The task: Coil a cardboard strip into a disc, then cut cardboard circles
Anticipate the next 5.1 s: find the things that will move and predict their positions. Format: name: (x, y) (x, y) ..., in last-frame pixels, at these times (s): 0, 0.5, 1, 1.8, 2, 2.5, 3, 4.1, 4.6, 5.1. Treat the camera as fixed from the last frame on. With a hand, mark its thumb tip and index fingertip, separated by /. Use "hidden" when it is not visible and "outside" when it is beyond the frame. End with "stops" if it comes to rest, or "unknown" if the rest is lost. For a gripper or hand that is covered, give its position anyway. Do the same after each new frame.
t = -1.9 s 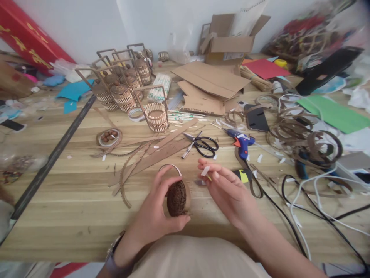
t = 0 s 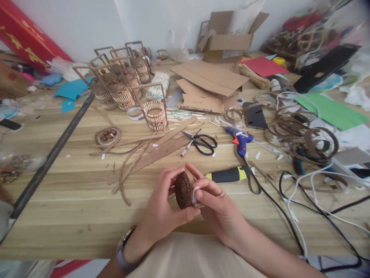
coiled corrugated cardboard disc: (186, 191) (185, 195) (184, 195) (186, 197) (186, 198) (182, 189) stops
short piece of white tape: (195, 195) (195, 194) (192, 196) (197, 199) (196, 202) (191, 186) (190, 183) stops
left hand: (198, 207)/(185, 171) (196, 212)/(186, 176) (194, 210)/(184, 177) (196, 216)/(185, 175) (193, 215)/(187, 176) (183, 200)/(179, 170) (183, 195)/(179, 170) (185, 198)/(181, 171) (185, 197)/(180, 170) (184, 194)/(181, 171)
right hand: (195, 192)/(195, 189) (193, 198)/(192, 188) (192, 200)/(190, 198) (191, 205)/(191, 192) (193, 213)/(189, 192) (199, 190)/(194, 195) (199, 190)/(193, 194) (202, 190)/(192, 193) (201, 192)/(192, 193) (203, 191)/(196, 196)

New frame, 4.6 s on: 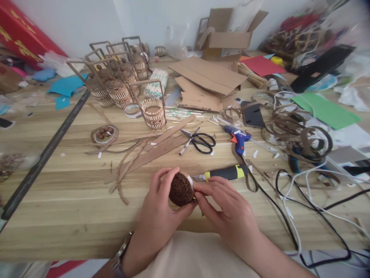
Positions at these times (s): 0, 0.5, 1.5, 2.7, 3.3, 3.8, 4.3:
coiled corrugated cardboard disc: (182, 189) (181, 189) (181, 188) (186, 196) (186, 195) (189, 196) (185, 194)
short piece of white tape: (190, 181) (191, 181) (191, 181) hidden (189, 161) stops
left hand: (184, 196)/(179, 169) (183, 192)/(180, 169) (180, 194)/(178, 170) (192, 210)/(186, 176) (192, 212)/(186, 176) (196, 215)/(188, 176) (202, 216)/(182, 174)
right hand: (200, 191)/(191, 192) (202, 189)/(195, 194) (201, 189)/(194, 195) (216, 158)/(210, 160) (210, 179)/(197, 179) (207, 188)/(195, 186) (203, 205)/(201, 211)

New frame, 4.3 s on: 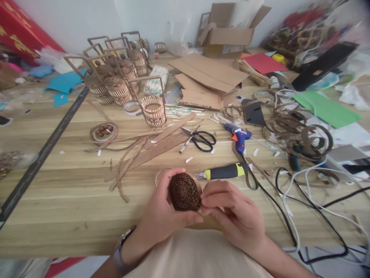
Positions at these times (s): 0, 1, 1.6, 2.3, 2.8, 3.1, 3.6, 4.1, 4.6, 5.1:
coiled corrugated cardboard disc: (186, 192) (185, 200) (186, 202) (189, 205) (188, 209) (190, 210) (189, 212) (189, 200) (187, 201) (176, 198)
curved corrugated cardboard strip: (122, 160) (122, 160) (122, 160) (120, 159) (155, 154) stops
long corrugated cardboard strip: (127, 139) (127, 139) (127, 139) (127, 139) (127, 139) (124, 140) (169, 135) (176, 129) stops
left hand: (203, 214)/(183, 172) (193, 207)/(183, 174) (190, 201)/(193, 180) (123, 167)/(124, 167) (126, 148)/(127, 144) (111, 139)/(110, 140) (155, 144)/(156, 145) (183, 183)/(181, 166) (194, 208)/(198, 185) (177, 206)/(185, 186)
right hand: (204, 203)/(202, 209) (206, 206)/(213, 214) (197, 219)/(193, 177) (198, 198)/(192, 202) (197, 205)/(191, 208) (198, 205)/(193, 208) (197, 206)/(192, 211) (197, 197)/(191, 201) (187, 196)/(187, 198) (173, 158)/(175, 158)

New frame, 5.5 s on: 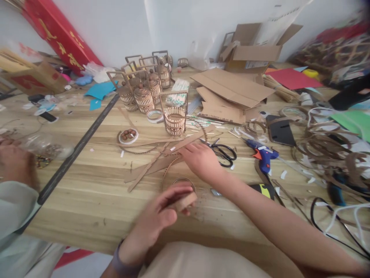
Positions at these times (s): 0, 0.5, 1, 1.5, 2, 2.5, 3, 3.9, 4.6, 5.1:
coiled corrugated cardboard disc: (182, 202) (191, 216) (199, 219) (196, 222) (195, 222) (201, 238) (213, 221) (208, 234) (211, 243) (208, 205)
long corrugated cardboard strip: (202, 131) (264, 189) (280, 204) (285, 221) (286, 216) (239, 209) (261, 198) (232, 207) (240, 197) (269, 220)
left hand: (176, 211)/(191, 189) (166, 228)/(204, 208) (206, 226)/(217, 210) (212, 230)/(220, 215) (215, 231)/(220, 216) (199, 258)/(214, 213) (201, 232)/(208, 189) (195, 269)/(211, 185) outside/(213, 194) (221, 230)/(208, 183)
right hand: (184, 155)/(180, 155) (208, 213)/(194, 205) (226, 222)/(210, 210) (216, 226)/(202, 218) (212, 228)/(203, 226) (225, 242)/(209, 221) (240, 221)/(224, 225) (239, 224)/(224, 225) (235, 225)/(229, 229) (231, 232)/(212, 225)

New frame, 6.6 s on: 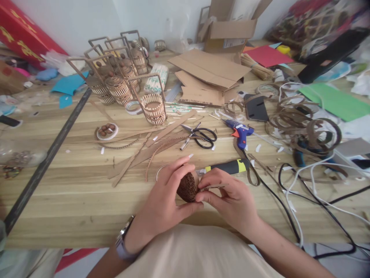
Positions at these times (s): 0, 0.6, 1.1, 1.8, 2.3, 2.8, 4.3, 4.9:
coiled corrugated cardboard disc: (188, 186) (168, 181) (153, 197) (177, 196) (176, 192) (182, 195) (182, 187) (183, 187)
thin roll of double-sided tape: (164, 174) (164, 174) (167, 173) (174, 161) (168, 160) (173, 161) (173, 165) (173, 165)
long corrugated cardboard strip: (213, 187) (189, 193) (177, 208) (203, 217) (202, 203) (213, 208) (214, 213) (218, 206)
short piece of white tape: hidden hidden hidden hidden (184, 160) (188, 165) (195, 186) (192, 183)
left hand: (200, 202)/(195, 167) (176, 191)/(172, 166) (158, 210)/(163, 183) (179, 213)/(185, 177) (179, 207)/(180, 171) (186, 211)/(187, 172) (193, 206)/(185, 170) (195, 202)/(185, 170)
right hand: (193, 193)/(200, 192) (194, 182)/(196, 186) (172, 187)/(172, 188) (189, 165)/(184, 158) (195, 165)/(188, 159) (191, 170)/(180, 173) (194, 185)/(197, 191) (190, 186)/(193, 185)

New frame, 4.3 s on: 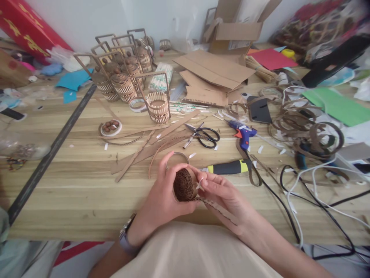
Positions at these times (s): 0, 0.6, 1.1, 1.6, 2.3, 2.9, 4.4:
coiled corrugated cardboard disc: (186, 185) (186, 184) (186, 186) (191, 192) (187, 188) (185, 184) (185, 184)
long corrugated cardboard strip: (217, 210) (221, 204) (221, 204) (226, 224) (219, 230) (253, 248) hidden
short piece of white tape: (200, 183) (197, 180) (196, 180) (200, 194) (196, 186) (193, 179) (194, 178)
left hand: (196, 203)/(189, 168) (198, 199)/(189, 168) (193, 197)/(187, 167) (196, 208)/(197, 173) (192, 201)/(198, 176) (190, 192)/(193, 169) (188, 191)/(192, 170)
right hand: (199, 181)/(202, 188) (195, 182)/(198, 182) (193, 183)/(197, 178) (195, 181)/(195, 167) (193, 198)/(204, 189) (199, 181)/(195, 188) (202, 181)/(197, 187)

